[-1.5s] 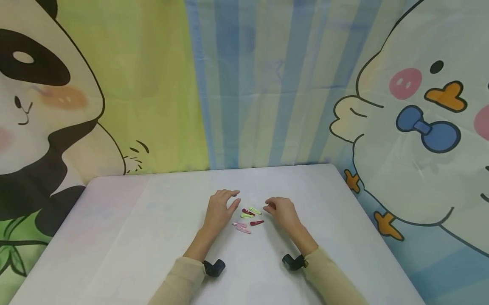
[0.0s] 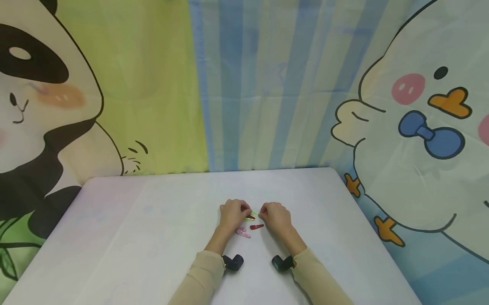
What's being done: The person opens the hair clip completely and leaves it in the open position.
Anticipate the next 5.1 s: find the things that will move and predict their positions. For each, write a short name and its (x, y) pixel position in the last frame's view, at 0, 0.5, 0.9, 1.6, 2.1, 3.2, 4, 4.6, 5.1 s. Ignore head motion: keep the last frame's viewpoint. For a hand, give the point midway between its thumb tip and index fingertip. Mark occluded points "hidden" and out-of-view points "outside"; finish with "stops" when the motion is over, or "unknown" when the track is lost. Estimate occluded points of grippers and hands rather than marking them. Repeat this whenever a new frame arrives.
light green snap hair clip: (255, 213) (254, 212) (253, 208) (250, 204) (250, 200) (250, 208) stops
left hand: (248, 211) (247, 211) (247, 208) (244, 205) (243, 202) (243, 208) stops
right hand: (258, 216) (258, 214) (256, 211) (253, 206) (253, 201) (253, 211) stops

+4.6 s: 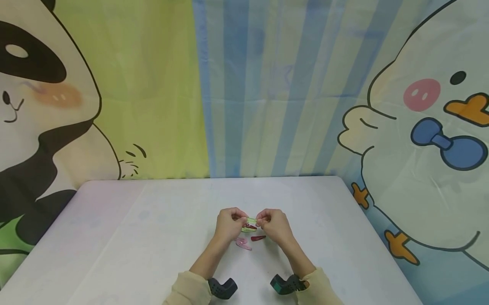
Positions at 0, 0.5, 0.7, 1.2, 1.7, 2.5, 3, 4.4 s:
light green snap hair clip: (251, 220) (251, 220) (251, 220) (255, 216) (255, 218) (252, 210) stops
right hand: (256, 223) (256, 224) (256, 223) (258, 219) (257, 220) (255, 214) stops

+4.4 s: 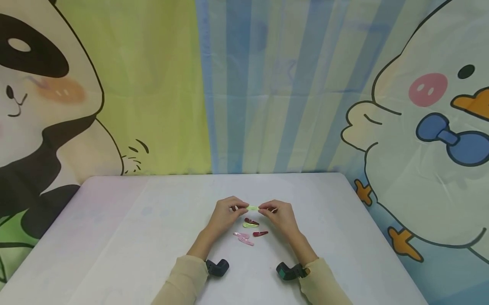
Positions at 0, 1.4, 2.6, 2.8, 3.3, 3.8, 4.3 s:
left hand: (246, 209) (245, 213) (245, 214) (245, 213) (245, 214) (243, 213) (244, 219)
right hand: (257, 211) (256, 213) (256, 215) (257, 215) (257, 215) (259, 215) (259, 221)

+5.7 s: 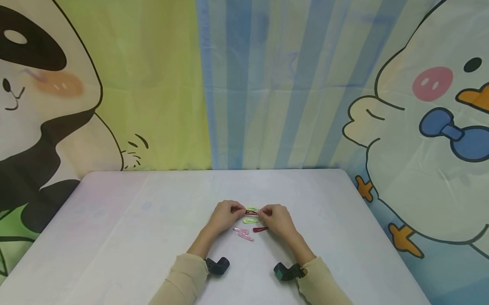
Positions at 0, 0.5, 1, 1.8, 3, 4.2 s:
dark red snap hair clip: (251, 213) (250, 211) (252, 205) (252, 203) (255, 205) (257, 204)
left hand: (243, 212) (243, 210) (247, 207) (243, 209) (247, 210) (254, 207)
right hand: (257, 215) (256, 212) (254, 207) (254, 205) (260, 208) (263, 209)

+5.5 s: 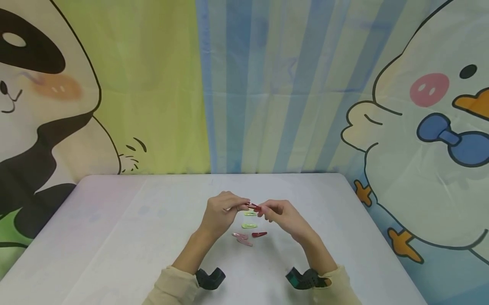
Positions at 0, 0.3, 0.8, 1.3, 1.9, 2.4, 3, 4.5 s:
dark red snap hair clip: (254, 207) (255, 203) (256, 202) (255, 205) (252, 208) (252, 211) (251, 212) (251, 216)
left hand: (248, 206) (248, 204) (250, 203) (249, 207) (246, 210) (246, 214) (245, 215) (244, 218)

